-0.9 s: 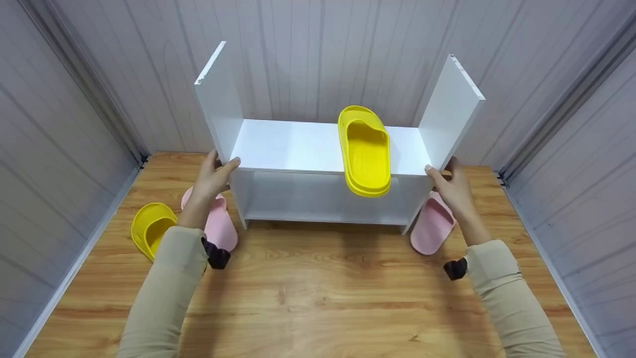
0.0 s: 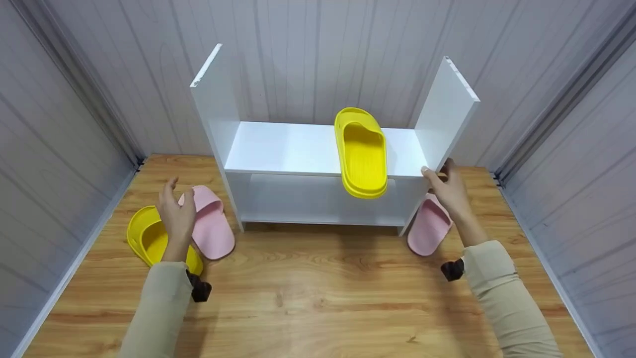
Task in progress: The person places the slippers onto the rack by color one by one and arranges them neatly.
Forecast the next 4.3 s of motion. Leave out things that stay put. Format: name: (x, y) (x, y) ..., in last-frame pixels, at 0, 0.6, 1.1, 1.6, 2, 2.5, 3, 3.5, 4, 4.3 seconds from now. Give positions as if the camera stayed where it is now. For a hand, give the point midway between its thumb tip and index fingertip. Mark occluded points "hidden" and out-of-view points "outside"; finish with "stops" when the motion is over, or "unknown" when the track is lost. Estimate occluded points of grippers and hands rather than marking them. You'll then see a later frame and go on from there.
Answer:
yellow slipper: (164, 246) (164, 246) (164, 246) (164, 246) (165, 244) (165, 244) (164, 244) (165, 230) (176, 214) (180, 211)
left hand: (179, 180) (148, 208) (143, 221) (147, 230) (151, 233) (152, 233) (153, 233) (154, 218) (167, 198) (173, 195)

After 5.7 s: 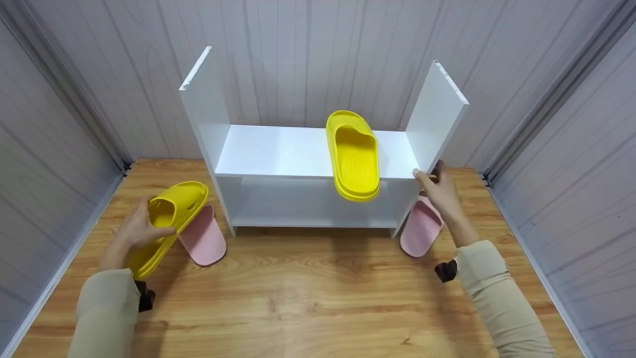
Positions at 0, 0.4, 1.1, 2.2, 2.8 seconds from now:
yellow slipper: hidden (164, 237) (168, 249) (206, 241) (235, 219)

